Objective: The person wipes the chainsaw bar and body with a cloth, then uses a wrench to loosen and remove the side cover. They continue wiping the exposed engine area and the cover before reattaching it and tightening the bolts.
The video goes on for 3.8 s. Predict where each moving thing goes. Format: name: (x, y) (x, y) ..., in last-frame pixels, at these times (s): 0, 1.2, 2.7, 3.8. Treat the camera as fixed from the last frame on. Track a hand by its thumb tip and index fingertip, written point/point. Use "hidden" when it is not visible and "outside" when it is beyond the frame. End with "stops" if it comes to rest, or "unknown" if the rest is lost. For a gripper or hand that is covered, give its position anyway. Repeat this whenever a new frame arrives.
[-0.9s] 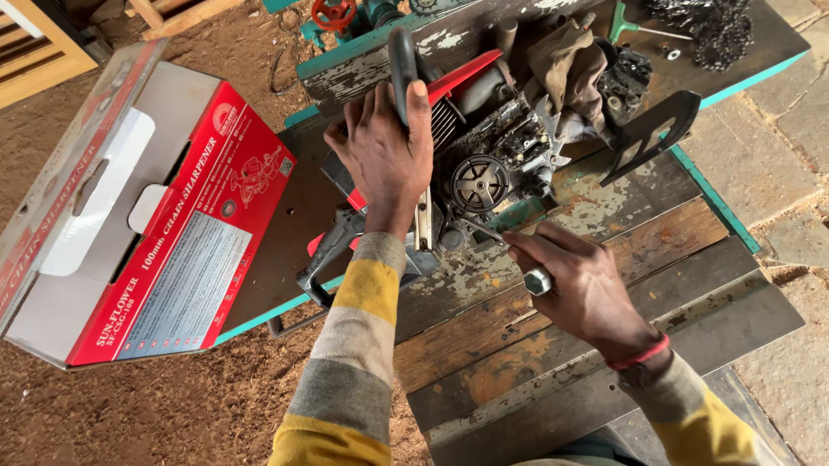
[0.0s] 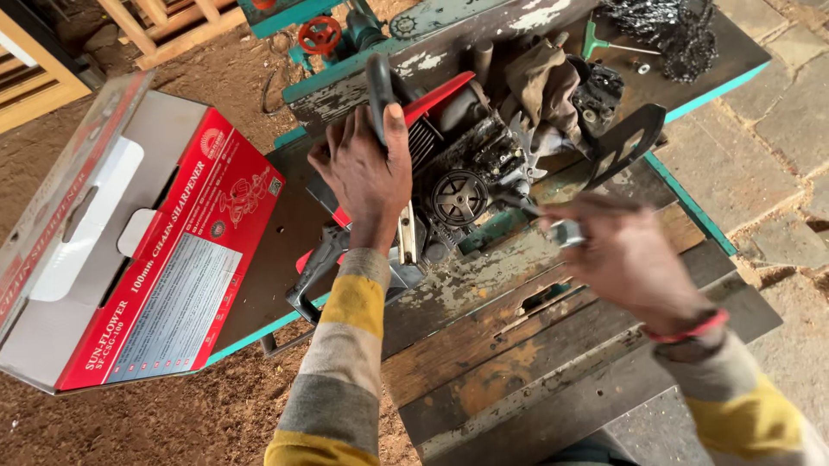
right hand: (577, 231)/(554, 216) (558, 241)/(538, 230) (567, 248)/(546, 241) (574, 252)/(550, 231)

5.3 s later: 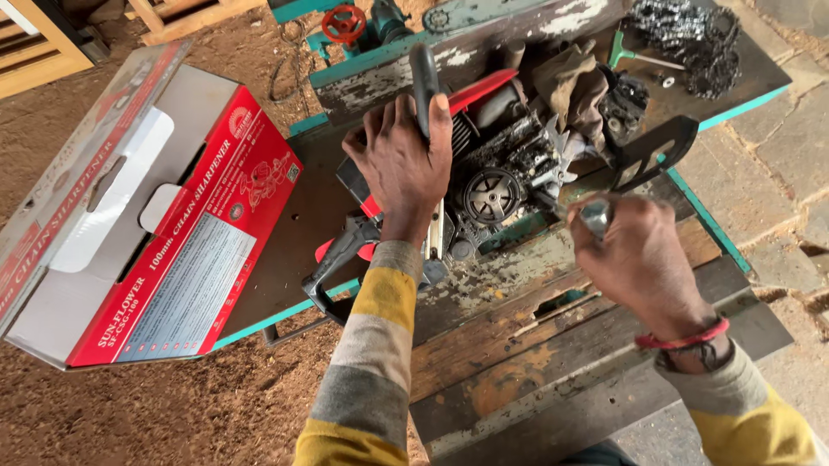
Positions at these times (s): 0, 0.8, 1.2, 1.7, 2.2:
metal T-shaped socket wrench with screwdriver tip: (580, 215) (584, 122) (566, 151) (582, 242) (566, 265)
right hand: (584, 218)/(576, 222) (580, 140)/(581, 132) (568, 183)/(589, 180) (580, 251)/(569, 237) (568, 276)/(561, 248)

